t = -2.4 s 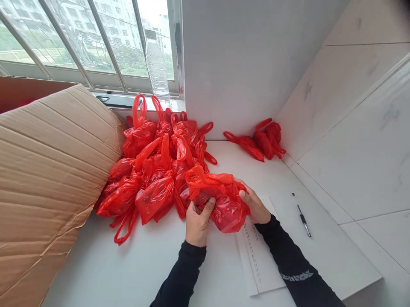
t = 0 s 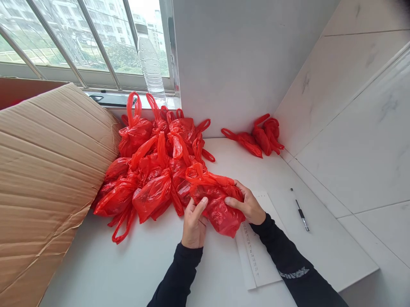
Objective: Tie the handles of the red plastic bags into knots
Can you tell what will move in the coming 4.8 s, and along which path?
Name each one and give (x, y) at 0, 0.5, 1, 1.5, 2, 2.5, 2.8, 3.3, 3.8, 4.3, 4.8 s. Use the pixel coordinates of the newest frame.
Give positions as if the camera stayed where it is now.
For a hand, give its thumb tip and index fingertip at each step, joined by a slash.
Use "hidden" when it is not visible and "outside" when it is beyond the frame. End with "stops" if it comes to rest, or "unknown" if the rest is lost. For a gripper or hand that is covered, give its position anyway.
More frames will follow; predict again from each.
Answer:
red plastic bag: (218, 201) (219, 197) (218, 198) (220, 195) (226, 185) (209, 197) (213, 198) (214, 203) (221, 213) (201, 234) (129, 254)
left hand: (208, 198)/(207, 190) (225, 209)/(211, 185) (218, 202)/(208, 185) (220, 206)/(208, 184) (221, 206)/(207, 184) (205, 200)/(206, 195) (212, 204)/(207, 194) (210, 201)/(208, 194) (208, 202)/(209, 194) (188, 219)/(180, 208) (114, 234)/(107, 218)
right hand: (227, 200)/(223, 186) (229, 195)/(228, 184) (229, 196)/(226, 182) (232, 190)/(229, 178) (235, 189)/(236, 179) (231, 195)/(229, 181) (228, 190)/(226, 183) (228, 189)/(224, 185) (228, 191)/(225, 191) (217, 207)/(211, 206) (215, 209)/(209, 212)

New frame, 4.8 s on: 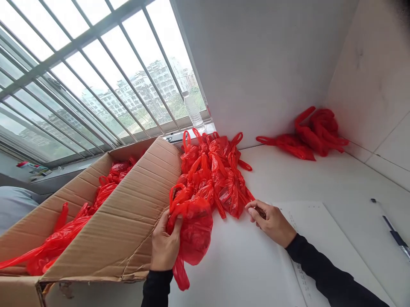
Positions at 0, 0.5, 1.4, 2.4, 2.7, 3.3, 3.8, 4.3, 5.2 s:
red plastic bag: (193, 229) (178, 210) (184, 191) (184, 185) stops
red plastic bag: (292, 146) (292, 146) (292, 146) (292, 146) (292, 146) (292, 146) (286, 149) (262, 203) (249, 212)
left hand: (184, 215)/(181, 207) (172, 195)/(171, 191) (193, 185)/(189, 176) (236, 193)/(235, 185) (244, 195)/(249, 189) (241, 198)/(247, 189) (242, 198)/(249, 189) (241, 196)/(253, 192) (241, 201)/(251, 194)
right hand: (250, 210)/(247, 213) (249, 211)/(247, 215) (249, 212)/(247, 214) (250, 203)/(246, 206) (257, 192)/(253, 193) (292, 159)/(290, 156) (288, 154)/(293, 150) (281, 185)/(276, 190) (265, 191)/(264, 195)

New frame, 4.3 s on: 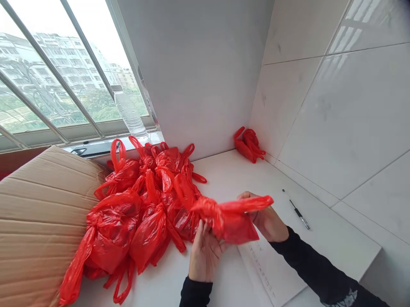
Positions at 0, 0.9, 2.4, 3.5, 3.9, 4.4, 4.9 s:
red plastic bag: (229, 222) (218, 238) (225, 232) (217, 228) stops
left hand: (204, 221)/(216, 212) (207, 227)/(214, 214) (226, 228)/(222, 220) (216, 228)/(211, 224) (217, 229)/(211, 223) (216, 228)/(210, 223) (220, 230)/(213, 224)
right hand: (244, 198)/(239, 204) (229, 207)/(227, 211) (231, 206)/(227, 208) (228, 217)/(226, 217) stops

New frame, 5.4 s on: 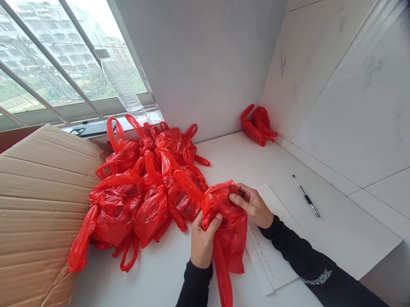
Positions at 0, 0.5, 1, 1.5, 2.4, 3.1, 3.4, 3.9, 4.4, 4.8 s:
red plastic bag: (225, 219) (217, 211) (212, 206) (214, 209) (210, 205) (212, 201) (224, 195) (221, 200) (222, 203) (219, 206)
left hand: (220, 214)/(219, 212) (211, 210)/(207, 202) (209, 211)/(202, 200) (211, 212)/(205, 204) (205, 211)/(200, 199) (192, 212)/(197, 196) (216, 219)/(213, 201) (212, 212)/(211, 203) (223, 217)/(212, 198) (212, 211)/(205, 198)
right hand: (231, 195)/(229, 197) (227, 200)/(232, 197) (226, 201)/(229, 198) (226, 203)/(229, 204) (228, 200)/(229, 194) (231, 195)/(231, 191) (225, 214)/(220, 189) (231, 200)/(230, 205) (230, 201)/(228, 201) (229, 213)/(220, 198)

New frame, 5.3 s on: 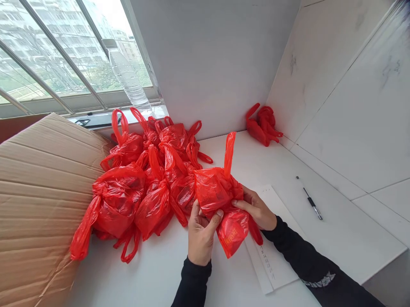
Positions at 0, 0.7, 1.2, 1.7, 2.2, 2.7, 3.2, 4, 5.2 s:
red plastic bag: (223, 205) (215, 194) (215, 195) (220, 192) (218, 191) (208, 195) (210, 197) (216, 208) (218, 211)
left hand: (220, 212)/(209, 194) (228, 217)/(205, 189) (222, 213)/(206, 191) (232, 222)/(210, 188) (226, 217)/(205, 188) (209, 209)/(209, 192) (213, 209)/(208, 196) (219, 212)/(215, 207) (223, 210)/(216, 203)
right hand: (234, 201)/(226, 192) (235, 203)/(226, 182) (234, 201)/(226, 184) (237, 194)/(231, 183) (234, 204)/(228, 181) (226, 236)/(216, 218) (229, 202)/(230, 200) (231, 199)/(233, 196) (232, 195)/(235, 199)

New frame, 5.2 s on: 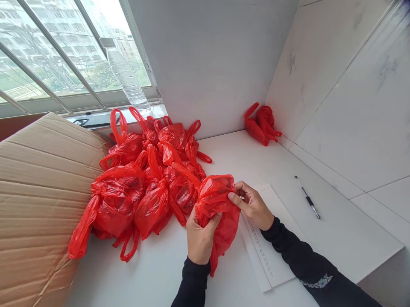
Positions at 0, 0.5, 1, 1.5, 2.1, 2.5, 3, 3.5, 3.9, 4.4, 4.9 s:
red plastic bag: (217, 210) (219, 209) (217, 208) (217, 209) (214, 208) (213, 209) (224, 220) (214, 217) (212, 212) (211, 212) (217, 212)
left hand: (221, 209)/(215, 202) (222, 209)/(216, 204) (218, 210)/(213, 204) (216, 207)/(213, 202) (215, 209)/(210, 199) (215, 207)/(208, 199) (229, 224)/(216, 205) (218, 216)/(208, 206) (217, 211)/(209, 203) (216, 210)/(208, 203) (221, 210)/(215, 202)
right hand: (231, 194)/(234, 198) (237, 187)/(236, 193) (234, 190)/(235, 193) (234, 190)/(234, 189) (231, 197)/(230, 191) (231, 197)/(229, 190) (233, 208)/(237, 204) (230, 205)/(232, 208) (227, 204)/(231, 207) (226, 205)/(231, 209) (225, 206)/(226, 198)

